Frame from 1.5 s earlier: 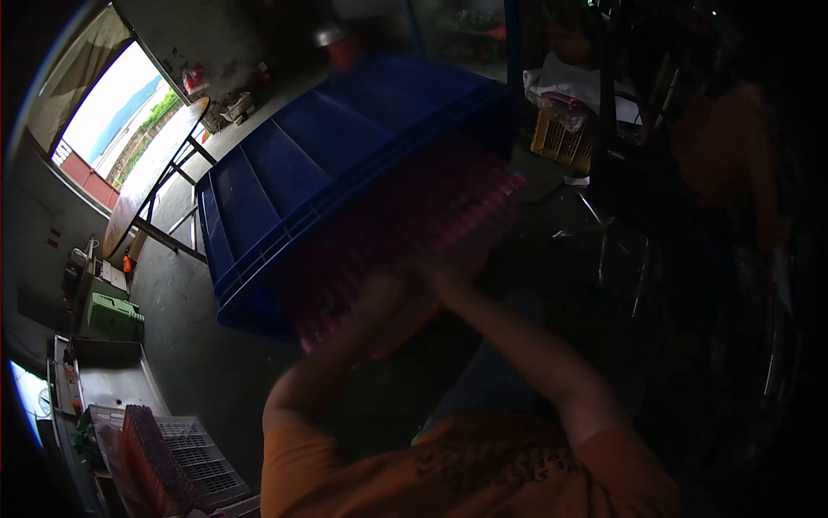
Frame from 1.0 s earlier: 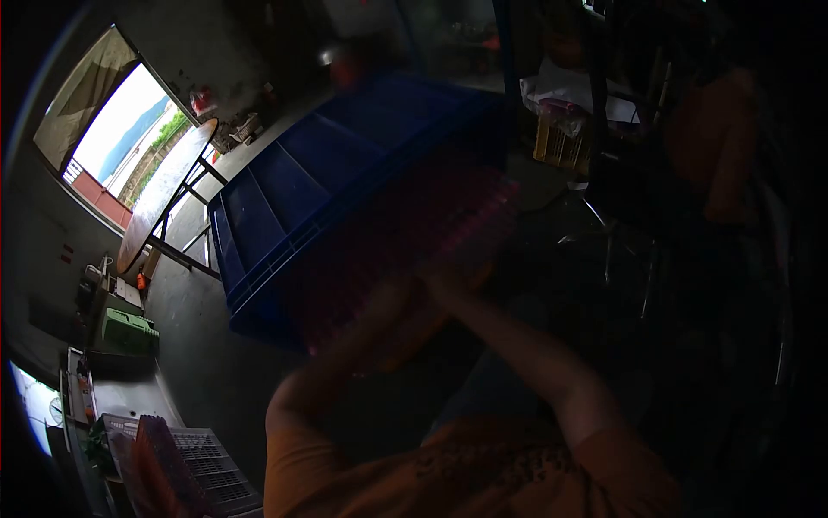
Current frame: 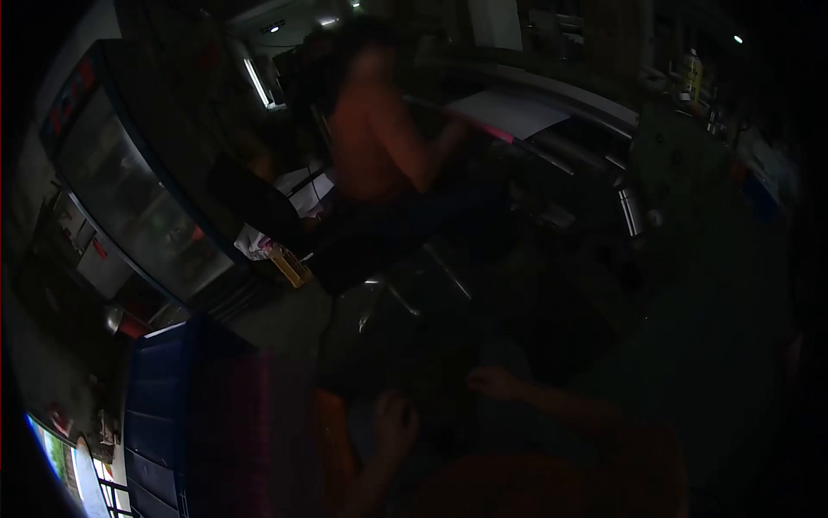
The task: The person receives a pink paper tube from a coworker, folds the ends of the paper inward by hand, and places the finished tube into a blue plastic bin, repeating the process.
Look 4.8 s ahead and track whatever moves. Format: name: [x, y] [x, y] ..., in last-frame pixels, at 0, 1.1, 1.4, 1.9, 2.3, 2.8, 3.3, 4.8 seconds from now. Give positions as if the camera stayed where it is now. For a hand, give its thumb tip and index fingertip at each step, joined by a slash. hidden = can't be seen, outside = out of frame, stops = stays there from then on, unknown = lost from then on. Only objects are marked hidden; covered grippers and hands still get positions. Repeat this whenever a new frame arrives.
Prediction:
pink patterned paper tube: [489, 129] [489, 129] [489, 129] [556, 178] [635, 207] [676, 227] [545, 366] [468, 350]
left hand: [413, 411]/[404, 400] [405, 428]/[388, 417] [405, 427]/[389, 418] [403, 434]/[387, 423] [412, 416]/[405, 405] [417, 418]/[414, 405] [482, 386]/[477, 364] [469, 365]/[463, 347]
right hand: [469, 386]/[466, 382] [494, 376]/[494, 372] [532, 293]/[538, 294] [569, 176]/[576, 172] [657, 236]/[659, 232] [710, 281]/[717, 272] [558, 354]/[564, 348] [467, 364]/[467, 354]

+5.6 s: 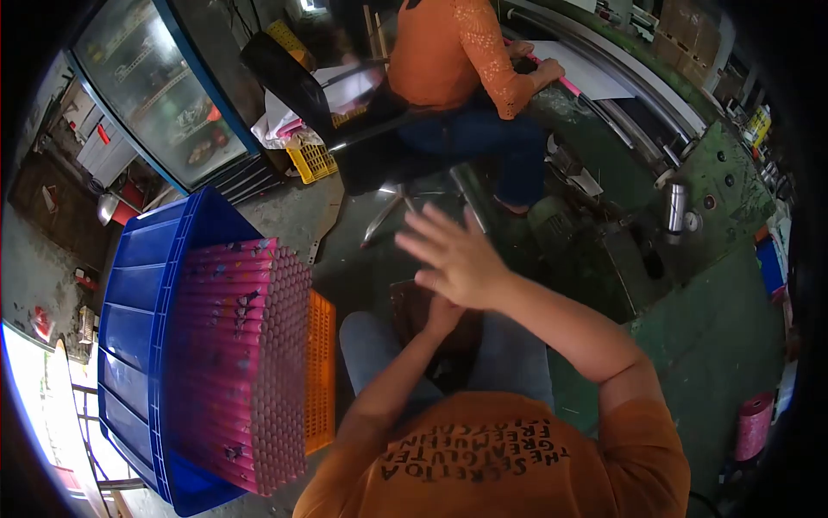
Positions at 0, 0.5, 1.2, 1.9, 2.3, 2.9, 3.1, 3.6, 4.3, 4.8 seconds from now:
pink patterned paper tube: [480, 292] [467, 300] [277, 338] [247, 357] hidden hidden hidden hidden hidden hidden
left hand: [467, 290]/[460, 274] [485, 306]/[485, 295] [274, 333]/[269, 321] [231, 367]/[227, 360] [225, 370]/[215, 363] [334, 334]/[310, 312] [401, 326]/[388, 298] [413, 335]/[406, 313] [402, 343]/[393, 323] [391, 350]/[376, 330]
right hand: [417, 279]/[405, 239] [462, 306]/[473, 298] [319, 356]/[307, 333] [246, 355]/[246, 352] [237, 368]/[246, 361] [457, 331]/[457, 324] [484, 326]/[487, 322] [489, 332]/[492, 329] [491, 331]/[493, 327] [502, 304]/[504, 305]

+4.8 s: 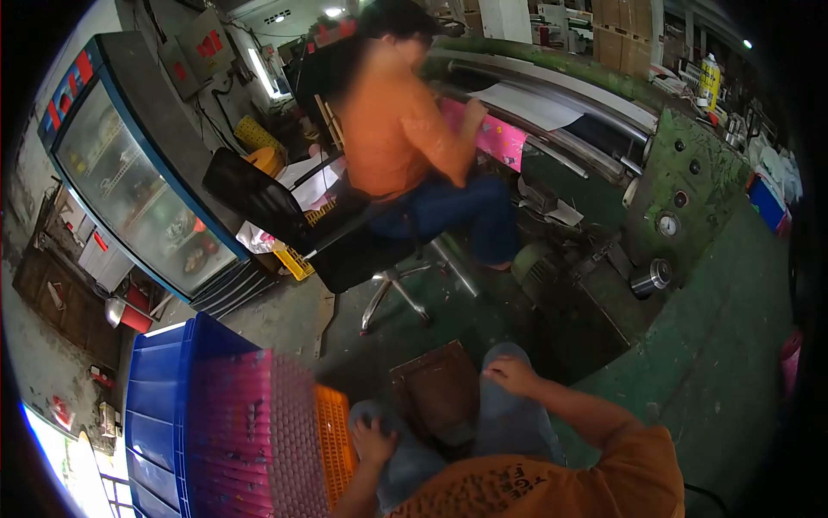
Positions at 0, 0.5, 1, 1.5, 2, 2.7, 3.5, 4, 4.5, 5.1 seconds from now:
pink patterned paper tube: [484, 129] [605, 204] [650, 228] [627, 213] [626, 213] [623, 203] [630, 208] [631, 210] [624, 203] [619, 203]
right hand: [486, 376]/[490, 375] [608, 212]/[614, 204] [669, 255]/[678, 245] [641, 234]/[650, 225] [653, 240]/[661, 232] [656, 238]/[658, 229] [671, 250]/[670, 238] [660, 254]/[662, 238] [642, 239]/[642, 224] [631, 223]/[633, 211]

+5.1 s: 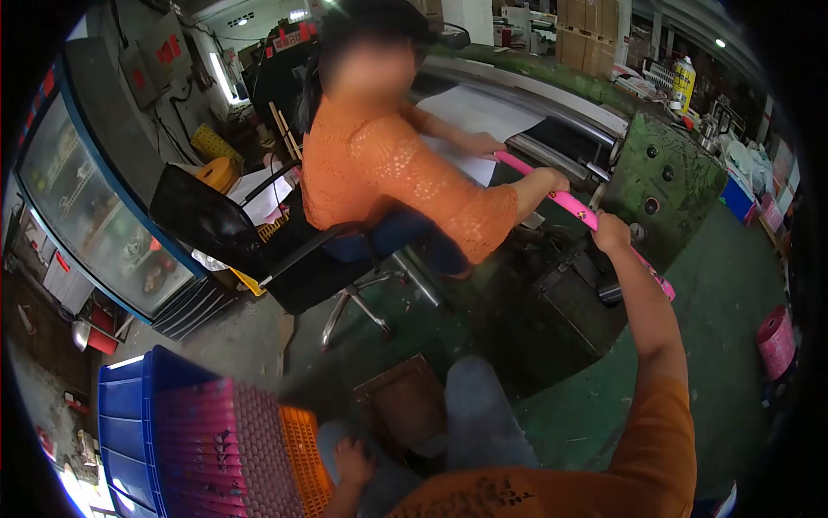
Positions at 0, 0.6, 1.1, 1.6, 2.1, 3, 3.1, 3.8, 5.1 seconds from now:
pink patterned paper tube: [589, 218] [582, 210] [577, 206] [577, 209] [585, 209] [649, 322] [643, 331] [381, 343] [380, 94]
left hand: [375, 456]/[362, 443] [375, 455]/[362, 444] [375, 456]/[363, 447] [375, 455]/[365, 446] [373, 456]/[363, 446] [372, 456]/[363, 447] [373, 457]/[363, 448] [410, 430]/[405, 420] [359, 441]/[338, 426]
right hand: [598, 231]/[600, 218] [580, 226]/[584, 211] [578, 219]/[584, 207] [590, 216]/[589, 208] [623, 255]/[633, 235] [613, 302]/[614, 299] [607, 307]/[608, 301] [402, 318]/[404, 319] [453, 401]/[455, 373]

